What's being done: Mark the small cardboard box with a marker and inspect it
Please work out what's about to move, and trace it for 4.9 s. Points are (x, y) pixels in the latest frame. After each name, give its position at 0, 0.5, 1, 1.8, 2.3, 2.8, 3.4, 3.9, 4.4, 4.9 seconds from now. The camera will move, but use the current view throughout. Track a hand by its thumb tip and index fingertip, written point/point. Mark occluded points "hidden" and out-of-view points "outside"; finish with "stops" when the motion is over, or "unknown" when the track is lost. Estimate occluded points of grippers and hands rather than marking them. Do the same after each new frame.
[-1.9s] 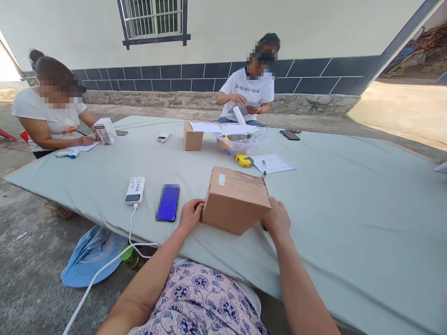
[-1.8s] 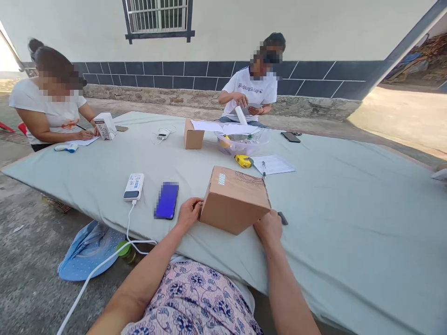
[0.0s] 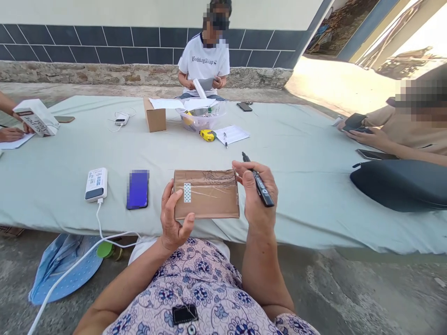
small taped cardboard box: (206, 194) (206, 195) (208, 193) (192, 191) (205, 185) (197, 189) (194, 181) (194, 164) stops
black marker: (258, 181) (246, 182) (243, 181) (227, 201) (247, 190) (231, 178) (225, 179) stops
left hand: (191, 212)/(181, 191) (185, 217)/(176, 198) (184, 215)/(176, 198) (179, 207)/(173, 190) (179, 206)/(174, 190) (175, 204)/(170, 189) (176, 199)/(171, 183) (177, 182)/(164, 168) (176, 191)/(172, 175) (173, 192)/(172, 179)
right hand: (247, 170)/(244, 164) (223, 181)/(230, 171) (221, 180)/(226, 172) (210, 192)/(209, 189) (230, 183)/(228, 178) (230, 176)/(224, 171) (233, 186)/(235, 167) (207, 185)/(212, 171) (209, 190)/(209, 179) (208, 193)/(211, 179)

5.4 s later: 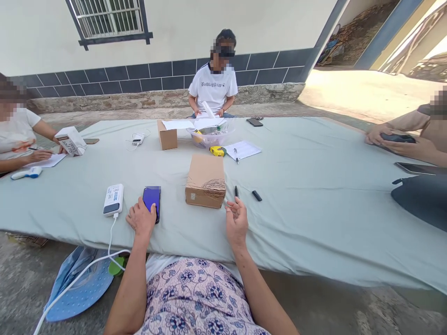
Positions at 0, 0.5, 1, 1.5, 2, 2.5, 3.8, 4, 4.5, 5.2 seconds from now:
small taped cardboard box: (206, 181) (206, 181) (206, 181) (206, 181) (206, 181) (206, 181) (198, 191) (206, 205) (202, 212) (203, 215)
smartphone with blue screen: (152, 202) (160, 205) (164, 203) (206, 213) (208, 213) (160, 199) (152, 208) stops
left hand: (152, 204)/(141, 198) (148, 203)/(145, 195) (155, 206)/(151, 200) (195, 215)/(192, 208) (198, 216)/(194, 213) (150, 205)/(146, 200) (198, 199)/(199, 193) (199, 205)/(200, 201) (187, 203)/(188, 198) (190, 191)/(192, 181)
right hand: (229, 208)/(233, 198) (231, 209)/(235, 199) (225, 215)/(225, 207) (210, 244)/(211, 231) (213, 240)/(214, 233) (224, 227)/(224, 218) (222, 216)/(225, 204) (246, 214)/(245, 201) (231, 188)/(224, 177) (226, 198)/(220, 183)

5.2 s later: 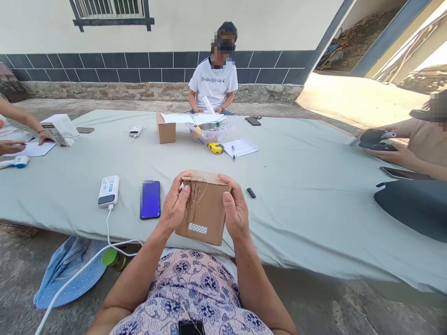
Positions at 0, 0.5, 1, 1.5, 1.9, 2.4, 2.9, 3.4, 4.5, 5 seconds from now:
small taped cardboard box: (203, 207) (189, 200) (213, 196) (207, 194) (202, 202) (205, 194) (205, 194) (209, 212) (205, 191) (199, 183)
left hand: (188, 184)/(191, 175) (171, 179)/(173, 171) (198, 206)/(200, 198) (199, 206)/(194, 197) (189, 202)/(189, 192) (210, 218)/(195, 182) (207, 219)/(200, 192) (177, 211)/(177, 186) (167, 186)/(172, 184) (165, 186)/(171, 185)
right hand: (224, 192)/(219, 178) (199, 227)/(209, 185) (219, 207)/(227, 190) (221, 208)/(220, 196) (217, 207)/(215, 196) (211, 205)/(215, 195) (207, 211)/(224, 184) (256, 192)/(244, 188) (225, 199)/(253, 180) (190, 222)/(225, 183)

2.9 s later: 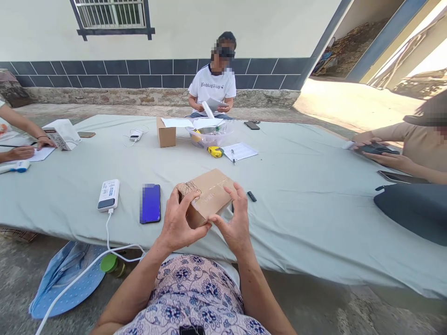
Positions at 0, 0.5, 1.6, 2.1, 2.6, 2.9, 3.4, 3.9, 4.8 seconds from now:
small taped cardboard box: (206, 197) (209, 216) (204, 194) (198, 187) (201, 186) (197, 182) (201, 187) (208, 202) (211, 197)
left hand: (207, 223)/(200, 195) (178, 215)/(177, 190) (168, 189)/(172, 188) (165, 190)/(171, 189) (167, 189)/(174, 187) (160, 189)/(176, 186) (166, 189)/(182, 191) (170, 188)/(185, 191) (162, 187)/(182, 191)
right hand: (207, 215)/(224, 187) (256, 196)/(244, 192) (225, 203)/(253, 183) (191, 226)/(225, 187) (192, 225)/(217, 189) (196, 223)/(217, 190) (211, 217)/(218, 193) (262, 206)/(252, 196) (265, 202)/(254, 203)

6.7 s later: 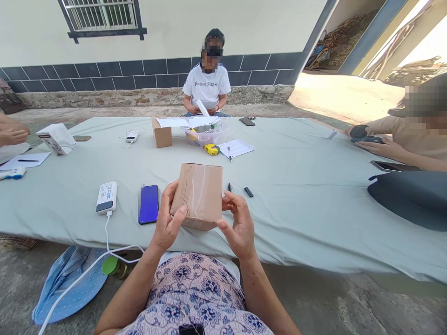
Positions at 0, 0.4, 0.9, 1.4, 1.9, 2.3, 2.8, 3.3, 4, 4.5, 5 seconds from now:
small taped cardboard box: (198, 195) (202, 201) (209, 210) (209, 201) (201, 203) (198, 217) (208, 229) (216, 223) (206, 200) (200, 202) (201, 198)
left hand: (183, 205)/(177, 183) (184, 210)/(183, 187) (182, 213)/(185, 190) (182, 204)/(173, 186) (193, 233)/(174, 185) (187, 246)/(183, 196) (191, 252)/(201, 219) (206, 253)/(202, 200) (193, 210)/(180, 193) (187, 202)/(174, 193) (176, 197)/(174, 191)
right hand: (217, 218)/(222, 192) (212, 244)/(228, 187) (242, 203)/(237, 191) (246, 203)/(242, 199) (239, 230)/(242, 189) (234, 249)/(231, 192) (247, 205)/(237, 210) (241, 201)/(237, 196) (209, 206)/(228, 189) (218, 202)/(222, 188) (229, 202)/(225, 187)

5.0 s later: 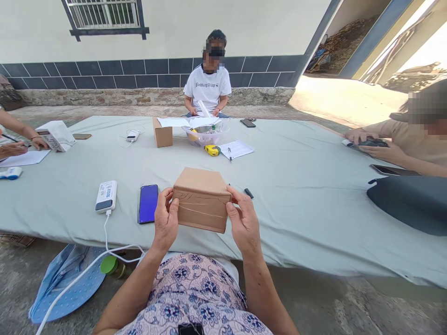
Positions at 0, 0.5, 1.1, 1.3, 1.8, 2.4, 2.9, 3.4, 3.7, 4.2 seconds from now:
small taped cardboard box: (201, 198) (201, 198) (197, 197) (197, 198) (197, 203) (194, 199) (191, 197) (189, 194) (194, 195) (202, 193)
left hand: (176, 197)/(174, 190) (195, 208)/(177, 192) (185, 202)/(175, 188) (185, 203)/(175, 190) (186, 202)/(172, 203) (201, 213)/(179, 187) (205, 223)/(177, 186) (199, 212)/(175, 187) (196, 211)/(175, 187) (196, 218)/(175, 186)
right hand: (230, 202)/(225, 188) (208, 206)/(223, 192) (214, 203)/(218, 197) (218, 203)/(219, 198) (211, 204)/(217, 202) (217, 204)/(210, 201) (209, 206)/(204, 204) (205, 205)/(200, 198) (209, 200)/(209, 188) (224, 181)/(241, 165)

